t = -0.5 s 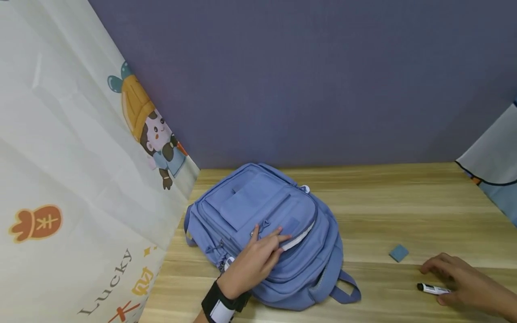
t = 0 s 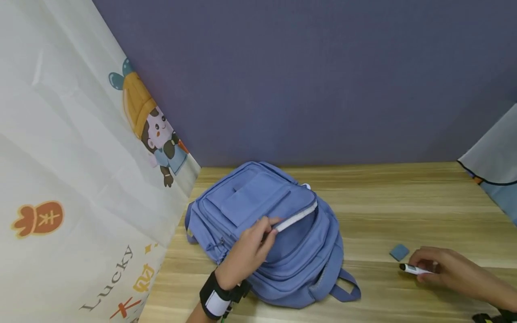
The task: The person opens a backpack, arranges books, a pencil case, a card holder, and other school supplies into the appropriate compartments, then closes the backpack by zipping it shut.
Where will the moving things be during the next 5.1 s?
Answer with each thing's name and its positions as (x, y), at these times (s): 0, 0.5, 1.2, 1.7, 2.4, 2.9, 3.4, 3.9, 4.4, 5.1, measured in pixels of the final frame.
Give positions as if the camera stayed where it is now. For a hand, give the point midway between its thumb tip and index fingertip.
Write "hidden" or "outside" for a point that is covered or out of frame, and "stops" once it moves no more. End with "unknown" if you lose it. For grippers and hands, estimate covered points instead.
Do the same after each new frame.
white marker with black cap: (422, 271) (298, 228) hidden hidden hidden hidden hidden hidden hidden hidden
small blue eraser: (399, 252) (399, 252) (399, 252) (399, 252) (399, 252) (399, 252) (331, 218) hidden hidden hidden
left hand: (275, 236) (259, 202) (261, 205) (263, 207) (267, 217) (267, 220) (264, 213) (264, 215) (267, 217) (289, 220)
right hand: (418, 276) (297, 234) (265, 218) (272, 213) (389, 242) (392, 257) (330, 225) (276, 229) (284, 218) (295, 183)

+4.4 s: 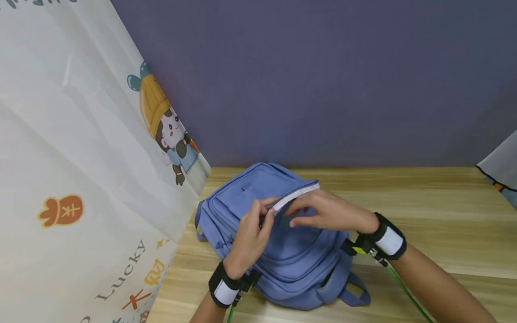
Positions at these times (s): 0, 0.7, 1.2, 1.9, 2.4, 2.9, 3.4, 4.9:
left hand: (275, 217) (297, 222) (297, 223) (296, 224) (296, 225) (296, 228) (309, 253) (251, 252)
right hand: (292, 219) (304, 185) (308, 187) (336, 213) (328, 242) (303, 263) (310, 252) (315, 247)

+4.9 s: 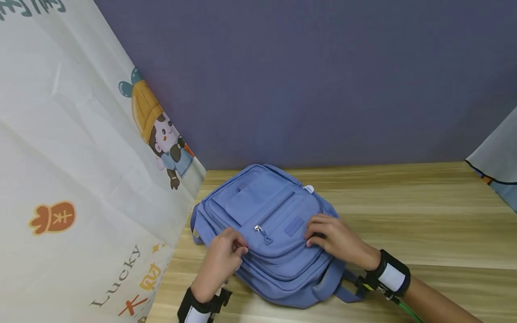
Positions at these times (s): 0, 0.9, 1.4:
blue backpack: (271, 235) (271, 235) (282, 236)
left hand: (246, 251) (226, 224) (245, 216)
right hand: (309, 244) (304, 191) (317, 203)

